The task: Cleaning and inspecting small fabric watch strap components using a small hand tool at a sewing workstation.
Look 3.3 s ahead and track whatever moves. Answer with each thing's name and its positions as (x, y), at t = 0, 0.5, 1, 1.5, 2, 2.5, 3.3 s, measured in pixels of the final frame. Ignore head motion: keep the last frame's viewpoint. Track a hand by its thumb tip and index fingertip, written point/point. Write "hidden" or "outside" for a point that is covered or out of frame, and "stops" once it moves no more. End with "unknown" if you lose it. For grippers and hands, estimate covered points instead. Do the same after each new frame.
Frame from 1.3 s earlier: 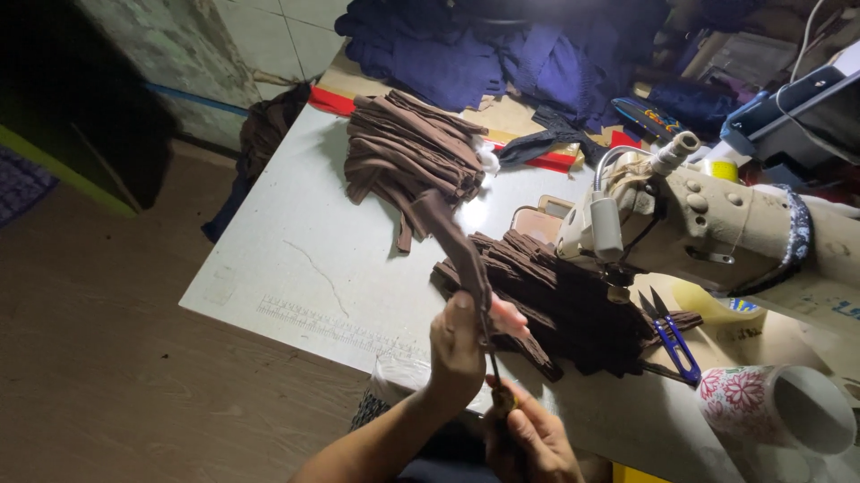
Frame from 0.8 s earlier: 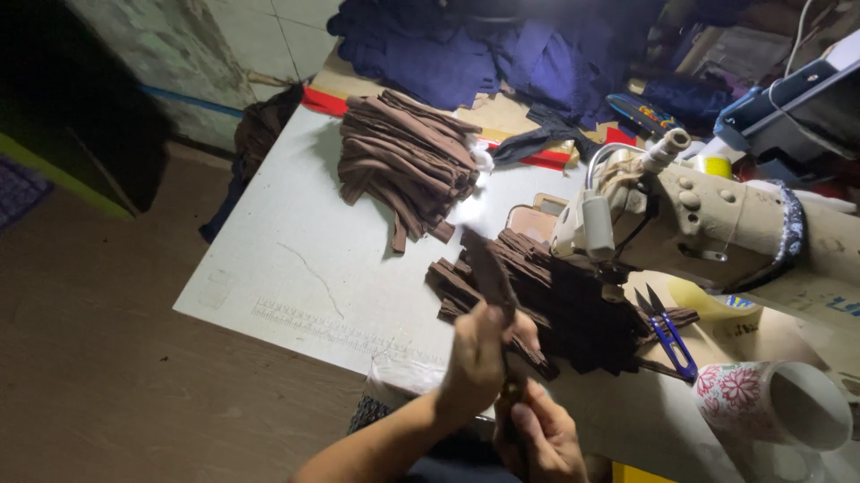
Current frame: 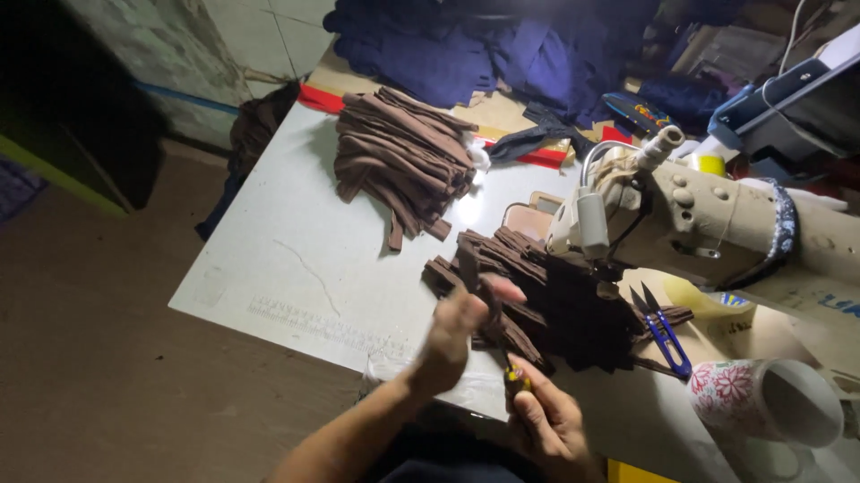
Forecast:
yellow-and-black handled screwdriver: (512, 376) (509, 384) (513, 389) (500, 393) (642, 426) (650, 442) (561, 409)
brown fabric strap: (481, 294) (476, 289) (481, 321) (478, 343) (532, 439) (534, 452) hidden
brown fabric strap: (396, 221) (396, 221) (396, 221) (396, 221) (396, 221) (396, 221) (326, 217)
left hand: (482, 302)/(513, 308) (479, 305)/(513, 324) (482, 310)/(506, 346) (466, 308)/(495, 313) (491, 437)/(490, 445) (489, 453)/(515, 439) (306, 199)/(290, 197)
right hand: (519, 397)/(508, 361) (519, 406)/(511, 364) (519, 413)/(512, 369) (504, 417)/(498, 377) (573, 442)/(583, 434) (559, 446)/(598, 448) (520, 413)/(540, 422)

